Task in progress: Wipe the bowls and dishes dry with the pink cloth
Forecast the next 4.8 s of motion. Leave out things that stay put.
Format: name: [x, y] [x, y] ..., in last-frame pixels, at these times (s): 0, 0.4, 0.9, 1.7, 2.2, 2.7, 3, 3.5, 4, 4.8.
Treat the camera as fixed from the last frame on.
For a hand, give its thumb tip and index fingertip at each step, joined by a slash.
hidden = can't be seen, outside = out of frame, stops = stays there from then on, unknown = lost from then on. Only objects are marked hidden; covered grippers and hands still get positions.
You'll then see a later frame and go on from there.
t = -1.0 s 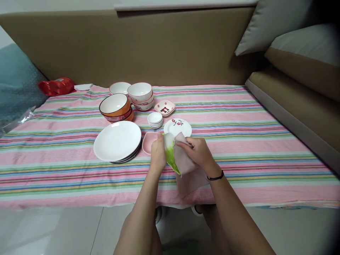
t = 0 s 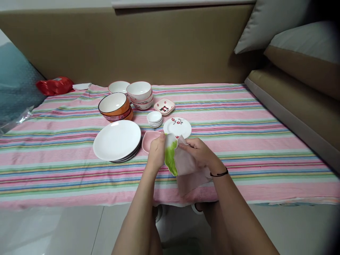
green and white leaf-shaped dish: [171, 154] [171, 158] [170, 150] [165, 145] [168, 148] [169, 149] [167, 145] [167, 145] [163, 144] [170, 149]
pink cloth: [190, 167] [187, 168] [189, 166] [188, 165] [186, 165] [186, 165] [190, 165] [189, 165] [189, 159] [187, 170]
left hand: [164, 131]/[168, 145] [168, 133]/[170, 148] [157, 130]/[163, 143] [145, 130]/[157, 138] [154, 132]/[162, 144] [158, 134]/[165, 141] [145, 131]/[156, 140] [144, 132]/[157, 139] [137, 133]/[153, 139] [156, 135]/[166, 136]
right hand: [178, 145]/[188, 151] [174, 148]/[189, 151] [181, 141]/[193, 148] [183, 138]/[193, 146] [178, 142]/[194, 148] [176, 141]/[194, 148] [184, 140]/[192, 147] [182, 138]/[187, 143] [198, 129]/[192, 137] [173, 144]/[184, 144]

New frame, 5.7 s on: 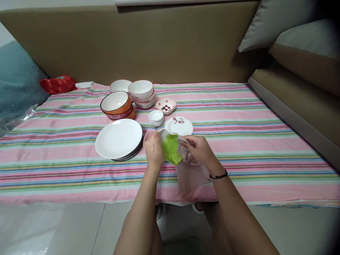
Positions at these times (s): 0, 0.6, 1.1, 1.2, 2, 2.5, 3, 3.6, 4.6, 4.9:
green and white leaf-shaped dish: [171, 147] [170, 147] [170, 148] [170, 148] [170, 147] [170, 148] [169, 145] [168, 144] [180, 146] [179, 145]
left hand: [155, 132]/[164, 139] [152, 130]/[158, 141] [155, 131]/[163, 142] [154, 131]/[162, 142] [152, 130]/[157, 143] [155, 130]/[162, 143] [150, 133]/[162, 137] [147, 134]/[160, 134] [171, 131]/[180, 142] [177, 137]/[177, 145]
right hand: [181, 143]/[179, 144] [184, 142]/[183, 148] [176, 142]/[187, 147] [178, 142]/[187, 147] [186, 144]/[184, 149] [180, 145]/[189, 150] [178, 142]/[190, 149] [182, 140]/[197, 149] [194, 133]/[201, 144] [190, 133]/[196, 144]

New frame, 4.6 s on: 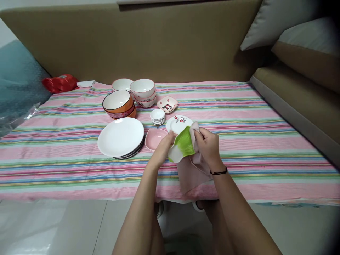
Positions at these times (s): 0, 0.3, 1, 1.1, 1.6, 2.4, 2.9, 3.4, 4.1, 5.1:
green and white leaf-shaped dish: [182, 144] [180, 144] [183, 145] [184, 145] [191, 138] [187, 134] [185, 133] [173, 132] [180, 129] [167, 124]
pink cloth: [193, 163] [192, 163] [194, 166] [195, 166] [197, 165] [194, 163] [192, 162] [186, 166] [189, 164] [187, 161]
left hand: [173, 129]/[181, 140] [179, 135]/[179, 143] [185, 139]/[180, 145] [186, 140]/[182, 145] [188, 137]/[188, 142] [185, 134]/[184, 136] [183, 136]/[181, 138] [163, 132]/[168, 142] [180, 132]/[178, 136] [170, 129]/[170, 135]
right hand: [195, 131]/[203, 142] [191, 132]/[197, 142] [193, 136]/[204, 147] [198, 135]/[208, 147] [193, 138]/[198, 139] [194, 131]/[202, 143] [190, 133]/[197, 141] [181, 142]/[188, 151] [193, 131]/[198, 144] [183, 138]/[188, 144]

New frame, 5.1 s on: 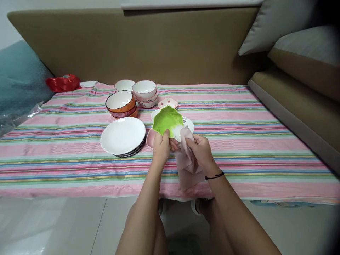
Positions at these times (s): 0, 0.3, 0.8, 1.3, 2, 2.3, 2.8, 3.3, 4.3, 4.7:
green and white leaf-shaped dish: [169, 123] [170, 125] [183, 130] [178, 127] [182, 129] [180, 126] [174, 124] [180, 130] stops
left hand: [171, 128]/[171, 134] [172, 130]/[170, 132] [184, 138]/[182, 140] [181, 134]/[179, 135] [184, 131]/[183, 138] [178, 128]/[177, 133] [178, 130]/[171, 127] [180, 132]/[177, 134] [175, 131]/[175, 137] [173, 130]/[174, 136]
right hand: [184, 137]/[188, 143] [192, 132]/[198, 146] [191, 133]/[201, 144] [186, 136]/[187, 133] [189, 131]/[194, 138] [187, 136]/[189, 135] [186, 132]/[188, 129] [191, 130]/[194, 129] [189, 134]/[188, 131] [186, 136]/[186, 134]

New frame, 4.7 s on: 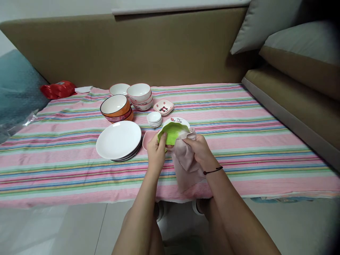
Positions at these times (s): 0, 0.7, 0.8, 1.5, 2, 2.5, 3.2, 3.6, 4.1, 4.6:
green and white leaf-shaped dish: [173, 133] [174, 133] [175, 133] [169, 130] [170, 129] [175, 133] [170, 130] [161, 135] [167, 138] [169, 146]
pink cloth: [187, 160] [187, 160] [186, 160] [187, 159] [188, 158] [188, 159] [184, 156] [181, 156] [183, 157] [176, 155]
left hand: [167, 133]/[169, 139] [168, 133]/[169, 139] [169, 134]/[169, 141] [162, 131]/[165, 137] [162, 131]/[166, 140] [173, 134]/[168, 146] [156, 126]/[167, 126] [158, 133]/[157, 129] [164, 135]/[163, 128] [169, 137]/[171, 139]
right hand: [181, 137]/[181, 136] [179, 140]/[180, 132] [178, 139]/[181, 131] [177, 140]/[182, 135] [190, 132]/[203, 141] [188, 131]/[186, 127] [189, 135]/[182, 132] [176, 136]/[169, 133] [176, 135]/[175, 139] [178, 140]/[165, 131]

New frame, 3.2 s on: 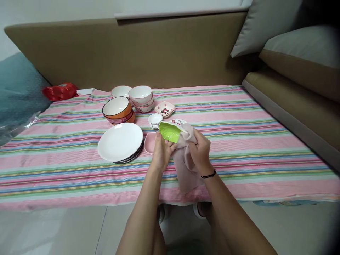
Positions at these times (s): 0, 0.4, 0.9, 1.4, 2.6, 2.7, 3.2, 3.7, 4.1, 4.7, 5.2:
green and white leaf-shaped dish: [172, 132] [163, 138] [170, 141] [171, 148] [171, 148] [172, 147] [177, 146] [182, 147] [181, 148] [185, 150] [184, 149]
pink cloth: [186, 158] [183, 159] [185, 159] [179, 157] [172, 153] [172, 151] [178, 150] [186, 160] stops
left hand: [158, 129]/[169, 128] [160, 135]/[159, 131] [167, 137]/[165, 130] [171, 139]/[173, 141] unknown
right hand: [191, 137]/[184, 134] [178, 138]/[171, 136] [179, 137]/[177, 141] [180, 142]/[167, 133] [165, 149]/[166, 133] [168, 147]/[169, 131] [167, 147]/[176, 130] [189, 132]/[185, 133] [174, 141]/[181, 131] [180, 137]/[186, 138] [191, 129]/[186, 132]

